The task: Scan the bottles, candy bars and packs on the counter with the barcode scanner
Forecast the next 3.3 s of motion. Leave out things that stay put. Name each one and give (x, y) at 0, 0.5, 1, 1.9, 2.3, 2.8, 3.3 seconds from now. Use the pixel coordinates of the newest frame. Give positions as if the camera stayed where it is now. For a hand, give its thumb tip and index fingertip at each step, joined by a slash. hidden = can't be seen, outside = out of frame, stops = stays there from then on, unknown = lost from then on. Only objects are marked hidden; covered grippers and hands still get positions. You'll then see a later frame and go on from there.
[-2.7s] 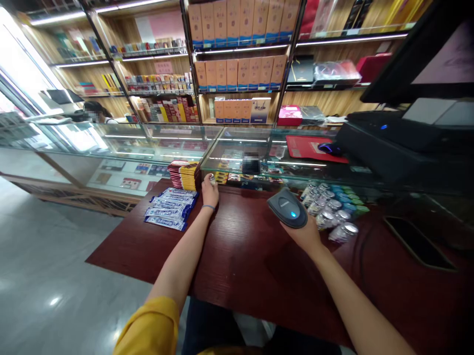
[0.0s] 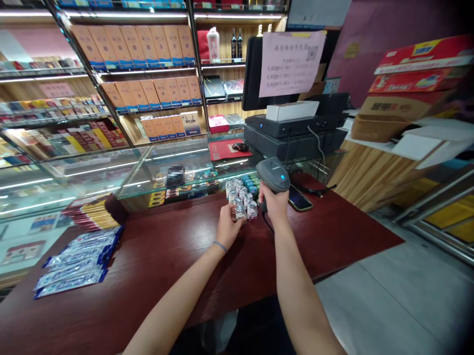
handheld barcode scanner: (273, 177) (274, 177) (270, 175) (201, 210) (185, 214) (184, 215) (202, 208)
yellow and red candy bar: hidden hidden hidden hidden (80, 215) (76, 211) (122, 205)
left hand: (245, 219)/(237, 208) (245, 216)/(238, 205) (246, 219)/(237, 204) (121, 225)/(109, 216) (102, 216)/(92, 199) (90, 213)/(100, 202) (135, 206)/(137, 203)
right hand: (259, 181)/(263, 194) (260, 182)/(265, 194) (256, 182)/(259, 193) (194, 224)/(198, 209) (180, 227)/(182, 211) (179, 227)/(182, 215) (195, 220)/(200, 203)

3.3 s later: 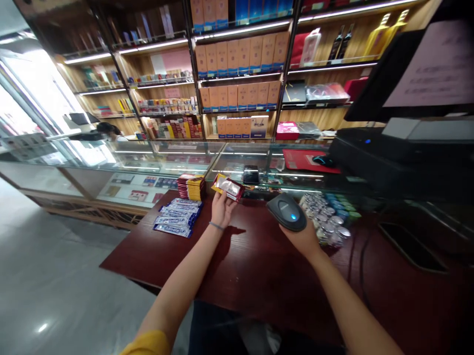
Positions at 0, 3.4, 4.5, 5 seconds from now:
handheld barcode scanner: (287, 213) (277, 211) (274, 218) (270, 221)
yellow and red candy bar: (227, 187) (287, 205) stops
yellow and red candy bar: hidden (196, 183) (237, 201) (238, 200)
left hand: (225, 190)/(225, 188) (196, 186)/(199, 177) (231, 200)/(232, 197) (232, 200)/(235, 196)
right hand: (278, 222)/(284, 208) (268, 219)/(272, 218) (274, 229)/(277, 215) (272, 233)/(274, 223)

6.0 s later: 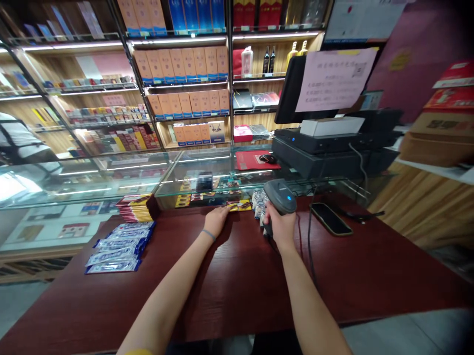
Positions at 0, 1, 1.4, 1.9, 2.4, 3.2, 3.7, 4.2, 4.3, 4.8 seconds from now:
handheld barcode scanner: (280, 198) (281, 198) (257, 204) (231, 215) (229, 214) (218, 231) (222, 224) (256, 205) (264, 200) (273, 198)
yellow and red candy bar: hidden hidden hidden (142, 206) (137, 203) (183, 215) (185, 215) (200, 208) (205, 204) (240, 203)
left hand: (226, 214)/(231, 209) (244, 213)/(246, 205) (190, 206)/(193, 200) (141, 211)/(144, 199) (135, 207)/(141, 202) (181, 216)/(181, 214) (184, 216)/(182, 213) (199, 212)/(197, 209) (205, 210)/(205, 206) (235, 210)/(238, 210)
right hand: (266, 201)/(268, 213) (267, 201)/(269, 214) (245, 209)/(250, 222) (222, 223)/(229, 221) (220, 224)/(226, 219) (222, 242)/(221, 226) (223, 236)/(225, 222) unknown

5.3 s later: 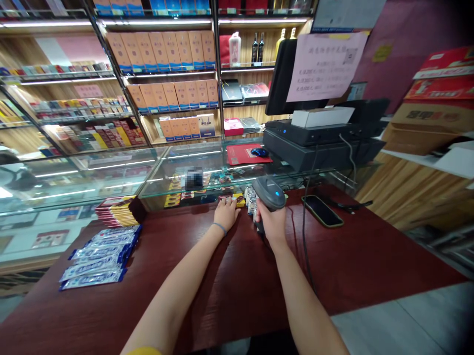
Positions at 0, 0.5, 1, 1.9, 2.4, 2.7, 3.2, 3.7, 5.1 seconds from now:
handheld barcode scanner: (269, 194) (262, 196) (232, 208) (215, 217) (218, 220) (213, 227) (229, 209) (266, 195) (264, 195)
yellow and red candy bar: hidden hidden hidden (123, 203) (176, 214) (178, 213) (182, 212) (224, 198) (235, 197)
left hand: (238, 209)/(236, 200) (230, 209)/(234, 198) (149, 210)/(154, 197) (122, 211)/(128, 200) (168, 217)/(168, 212) (171, 219)/(169, 215) (179, 216)/(176, 215) (216, 204)/(218, 200) (230, 208)/(234, 199)
right hand: (255, 198)/(259, 208) (250, 201)/(254, 213) (222, 215)/(228, 226) (204, 228)/(213, 233) (216, 233)/(220, 217) (216, 240)/(217, 228) (224, 220)/(229, 207) (253, 200)/(258, 205) (250, 199)/(256, 209)

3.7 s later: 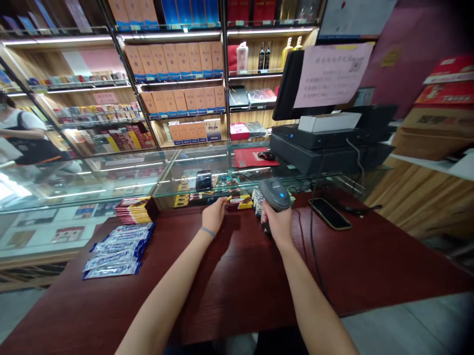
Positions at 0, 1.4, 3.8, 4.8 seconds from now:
handheld barcode scanner: (275, 195) (273, 195) (219, 231) hidden
yellow and red candy bar: (233, 199) (243, 198) hidden hidden
yellow and red candy bar: hidden hidden (184, 218) (195, 215)
left hand: (225, 205)/(227, 200) (238, 208)/(243, 200) (181, 220)/(181, 219) (193, 214)/(193, 214)
right hand: (262, 200)/(267, 206) (260, 199)/(265, 209) (224, 243)/(224, 228) unknown

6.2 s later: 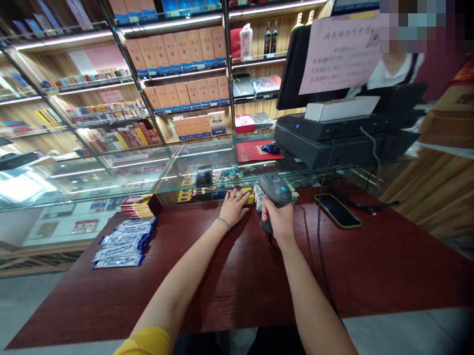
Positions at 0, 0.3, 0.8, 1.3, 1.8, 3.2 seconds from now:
handheld barcode scanner: (274, 191) (260, 196) (226, 213) (223, 215) (227, 214) (245, 200)
yellow and red candy bar: (245, 194) (234, 195) hidden hidden hidden hidden
yellow and red candy bar: hidden hidden (145, 202) (144, 203) (179, 207) (205, 208)
left hand: (251, 207)/(249, 196) (210, 205)/(209, 197) (146, 210)/(145, 195) (142, 210)/(148, 202) (170, 212)/(173, 206) (204, 206)/(203, 203)
right hand: (262, 196)/(265, 206) (247, 203)/(252, 214) (217, 224)/(225, 224) (214, 226)/(220, 219) (222, 226)/(227, 212) (236, 208)/(243, 201)

